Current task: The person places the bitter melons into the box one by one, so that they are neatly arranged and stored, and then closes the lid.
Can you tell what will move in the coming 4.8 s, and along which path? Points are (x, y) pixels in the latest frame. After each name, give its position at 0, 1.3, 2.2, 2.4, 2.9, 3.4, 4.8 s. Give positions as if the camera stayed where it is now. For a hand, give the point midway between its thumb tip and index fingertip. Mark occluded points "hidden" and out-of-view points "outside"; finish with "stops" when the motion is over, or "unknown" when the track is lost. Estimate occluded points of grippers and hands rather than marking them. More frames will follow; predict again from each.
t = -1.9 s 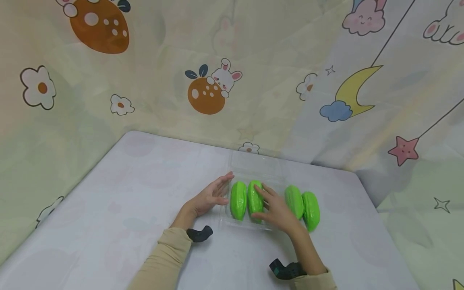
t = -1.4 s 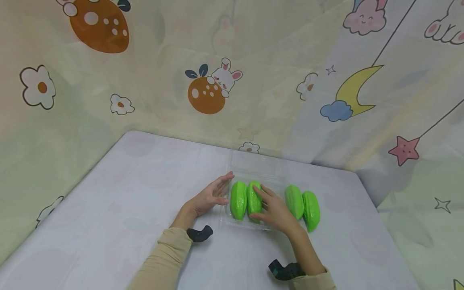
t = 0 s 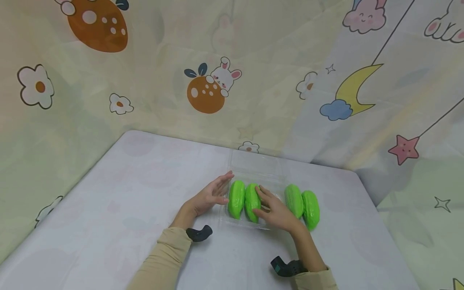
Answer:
right hand: (255, 198) (254, 201) (257, 200) (257, 200) (256, 200) (256, 199) (321, 185)

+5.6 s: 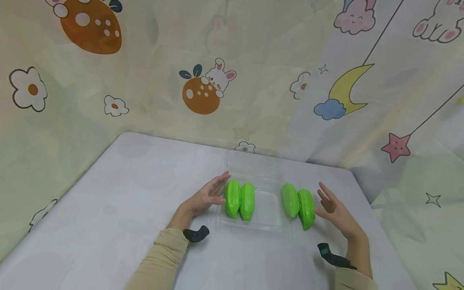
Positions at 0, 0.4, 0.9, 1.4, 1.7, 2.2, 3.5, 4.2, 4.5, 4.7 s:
right hand: (320, 197) (318, 201) (312, 206) (311, 206) (310, 206) (309, 206) (313, 205) (314, 203) (315, 200) (315, 199)

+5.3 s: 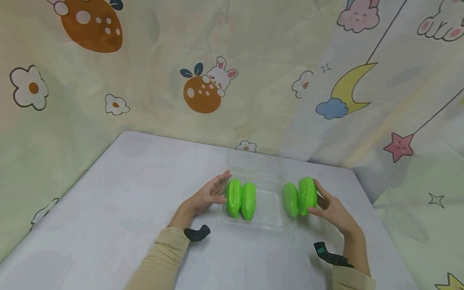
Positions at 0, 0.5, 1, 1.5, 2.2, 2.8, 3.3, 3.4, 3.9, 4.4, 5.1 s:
green bitter melon: (307, 196) (298, 194) (291, 192) (279, 191) (269, 193) (265, 197) (265, 198) (265, 198) (265, 200) stops
right hand: (314, 195) (304, 192) (297, 190) (285, 190) (273, 192) (268, 194) (268, 195) (268, 196) (267, 199) (266, 200) unknown

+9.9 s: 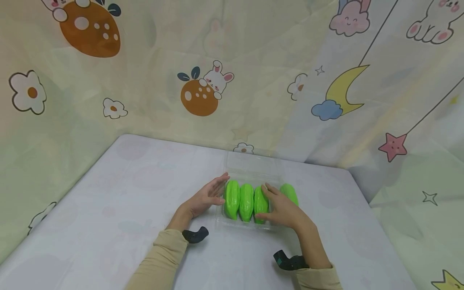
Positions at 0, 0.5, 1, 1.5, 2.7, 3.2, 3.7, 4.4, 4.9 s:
green bitter melon: (289, 195) (289, 195) (289, 195) (289, 195) (290, 201) (290, 201) (290, 201) (292, 201) (301, 198)
right hand: (261, 201) (274, 190) (297, 185) (306, 192) (293, 201) (293, 201) (293, 202) (297, 200) (305, 198)

